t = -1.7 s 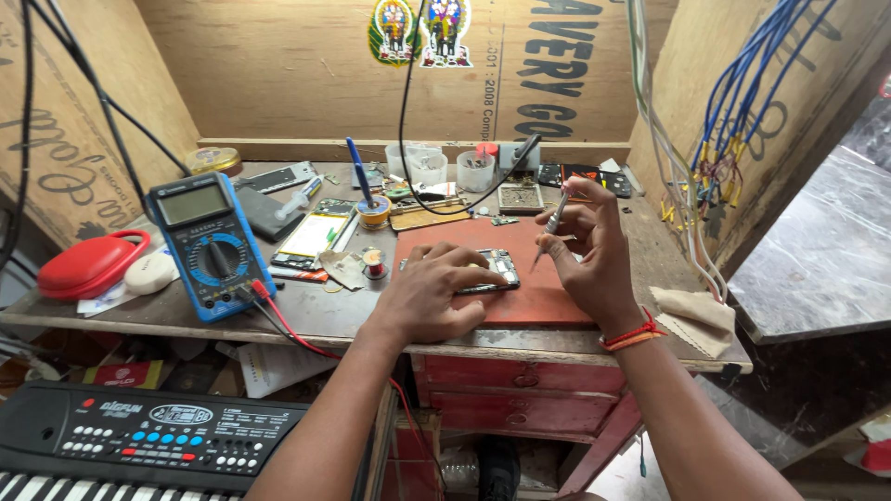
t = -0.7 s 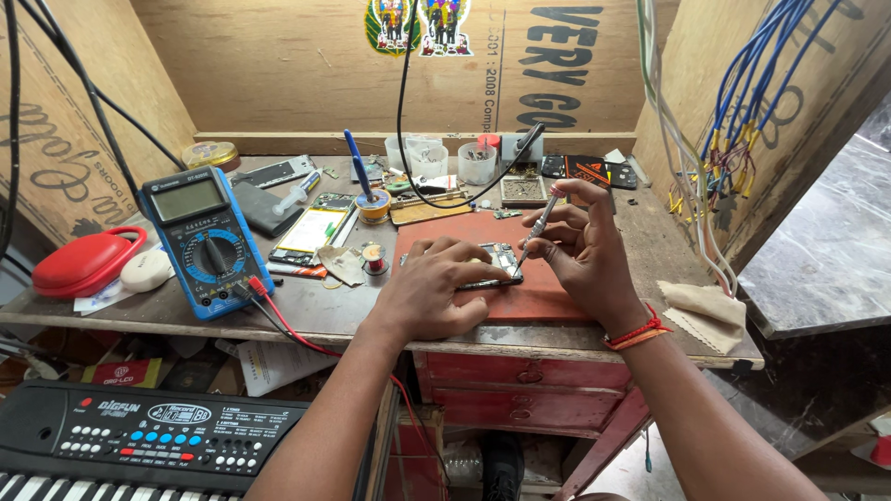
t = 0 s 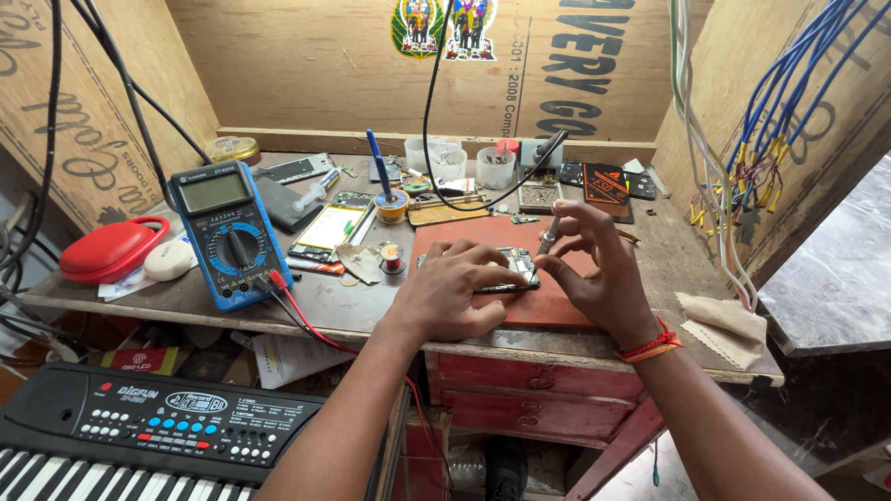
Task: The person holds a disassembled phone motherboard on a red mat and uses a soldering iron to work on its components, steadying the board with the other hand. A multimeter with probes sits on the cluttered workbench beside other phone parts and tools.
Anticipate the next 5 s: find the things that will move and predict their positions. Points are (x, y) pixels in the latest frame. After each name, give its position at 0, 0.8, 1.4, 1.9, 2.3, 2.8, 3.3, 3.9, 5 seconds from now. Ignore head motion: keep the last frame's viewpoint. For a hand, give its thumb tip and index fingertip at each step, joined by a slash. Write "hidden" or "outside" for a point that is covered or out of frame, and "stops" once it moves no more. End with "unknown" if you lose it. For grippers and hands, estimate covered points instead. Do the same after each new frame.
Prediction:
silver precision screwdriver: (548, 239) (551, 239) (554, 239) (551, 238) (575, 226) (644, 217) (584, 222) (558, 221) (532, 240)
left hand: (499, 308)/(522, 285) (497, 309)/(523, 284) (498, 308)/(522, 285) (494, 309)/(522, 285) (492, 308)/(516, 276) (496, 297)/(501, 254) (497, 302)/(499, 265) stops
right hand: (539, 260)/(560, 207) (543, 252)/(564, 209) (543, 244)/(571, 204) (538, 249)/(566, 208) (574, 223)/(607, 187) (632, 208)/(645, 193) (579, 233)/(577, 229) (572, 230)/(555, 227) (540, 250)/(528, 245)

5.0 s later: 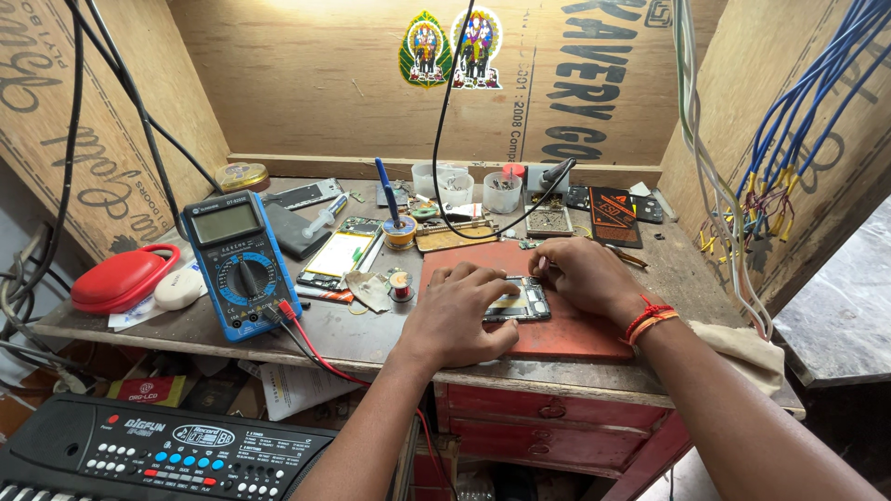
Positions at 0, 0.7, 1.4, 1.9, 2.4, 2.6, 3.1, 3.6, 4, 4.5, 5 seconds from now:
silver precision screwdriver: (540, 264) (580, 242) (563, 240) (562, 240) (560, 240) (559, 238) (559, 236) (556, 233) (564, 238) stops
left hand: (508, 329)/(510, 291) (507, 329)/(510, 293) (509, 328)/(509, 291) (509, 328)/(509, 290) (507, 328)/(509, 290) (509, 328)/(509, 290) (509, 329)/(509, 291) (507, 329)/(509, 291) (508, 329)/(509, 291) (521, 327)/(514, 270) (528, 325)/(514, 278)
right hand: (548, 274)/(536, 269) (575, 212)/(579, 186) (562, 236)/(586, 202) (559, 236)/(585, 201) (558, 236)/(584, 199) (555, 235)/(583, 196) (551, 233)/(582, 192) (550, 234)/(572, 184) (554, 240)/(586, 203) (556, 241)/(583, 207) (559, 234)/(588, 197)

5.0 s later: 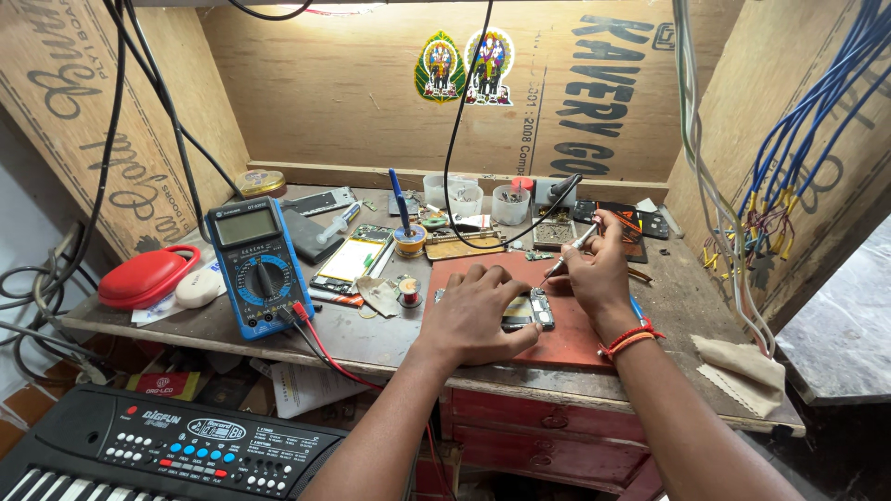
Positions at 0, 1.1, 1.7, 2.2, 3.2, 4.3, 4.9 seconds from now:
silver precision screwdriver: (571, 252) (556, 244) stops
right hand: (566, 246)/(595, 212) (540, 250)/(566, 204) (546, 247)/(559, 208) (553, 243)/(558, 207) (553, 249)/(564, 211) (546, 248)/(556, 211) (544, 247)/(559, 208)

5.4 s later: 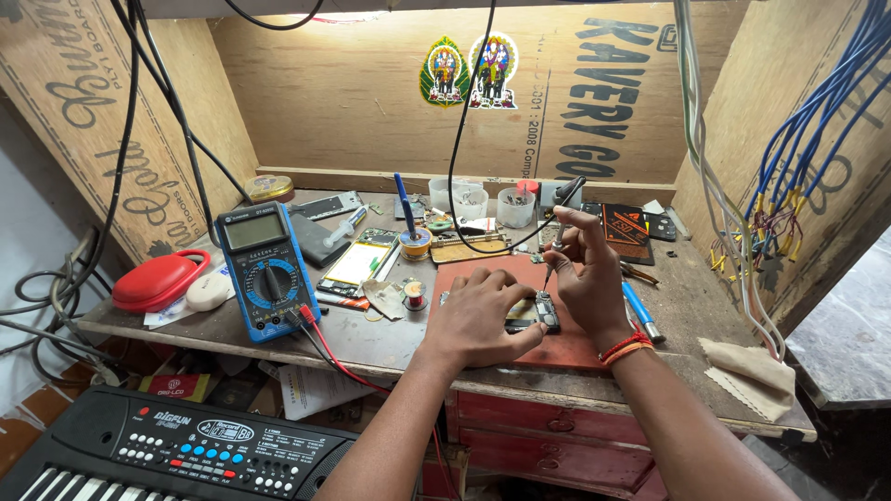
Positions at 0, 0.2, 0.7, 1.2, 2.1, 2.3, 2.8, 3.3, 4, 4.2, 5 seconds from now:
silver precision screwdriver: (555, 248) (558, 249) (562, 249) (565, 249) (574, 245) (580, 248) (581, 250) (582, 253) (586, 251) (584, 250) (576, 254)
left hand: (538, 335)/(527, 293) (538, 336)/(528, 294) (539, 334)/(527, 294) (533, 336)/(527, 286) (469, 276)/(486, 256) (475, 272)/(485, 262) (483, 283)/(488, 299) (508, 317)/(503, 327) (494, 292)/(485, 318) (498, 294)/(494, 302) (515, 314)/(506, 288)
right hand: (549, 251)/(558, 212) (548, 250)/(564, 210) (545, 251)/(571, 213) (551, 247)/(582, 209) (565, 241)/(593, 204) (576, 240)/(602, 207) (577, 241)/(597, 207) (575, 243)/(594, 211) (578, 241)/(599, 210) (578, 242)/(597, 211) (574, 240)/(592, 209)

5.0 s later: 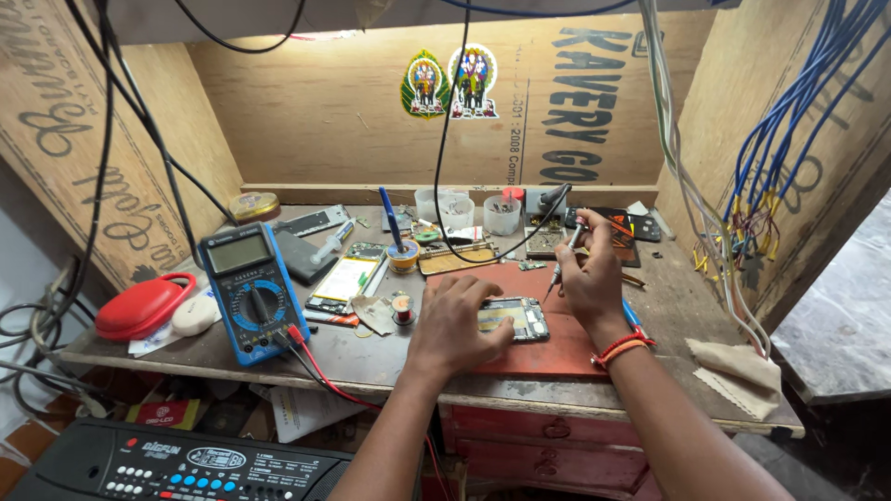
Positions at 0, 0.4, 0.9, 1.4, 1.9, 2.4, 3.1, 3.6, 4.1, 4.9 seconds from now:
left hand: (506, 323)/(496, 296) (501, 316)/(491, 298) (500, 316)/(491, 300) (502, 313)/(491, 297) (507, 322)/(491, 285) (511, 343)/(496, 267) (516, 343)/(496, 266) (518, 338)/(499, 262) (520, 337)/(499, 267) (515, 336)/(491, 264)
right hand: (561, 246)/(577, 214) (560, 240)/(575, 207) (548, 245)/(559, 211) (537, 249)/(544, 214) (542, 250)/(549, 218) (554, 247)/(561, 220) (565, 248)/(573, 224) stops

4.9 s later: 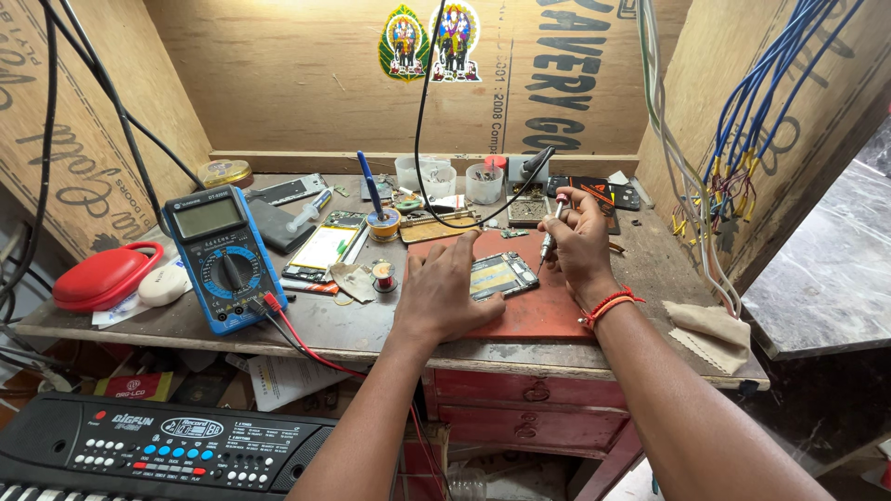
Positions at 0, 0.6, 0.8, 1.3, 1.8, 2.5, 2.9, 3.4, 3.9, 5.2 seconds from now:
silver precision screwdriver: (551, 232) (552, 232) (550, 232) (552, 232) (551, 232) (559, 231) (559, 230) (556, 231) (558, 231) (561, 215)
left hand: (496, 303)/(473, 232) (496, 301)/(476, 231) (498, 303)/(476, 235) (496, 301)/(475, 237) (499, 300)/(476, 238) (488, 302)/(482, 228) (462, 263)/(474, 257) (469, 281)/(502, 255) (466, 277)/(485, 252) (466, 276)/(481, 262)
right hand: (548, 216)/(557, 193) (547, 217)/(557, 194) (547, 216)/(555, 193) (548, 217)/(557, 193) (548, 216)/(556, 193) (557, 215)/(569, 189) (557, 214)/(570, 189) (555, 216)/(568, 191) (555, 217)/(567, 192) (557, 204)/(586, 173)

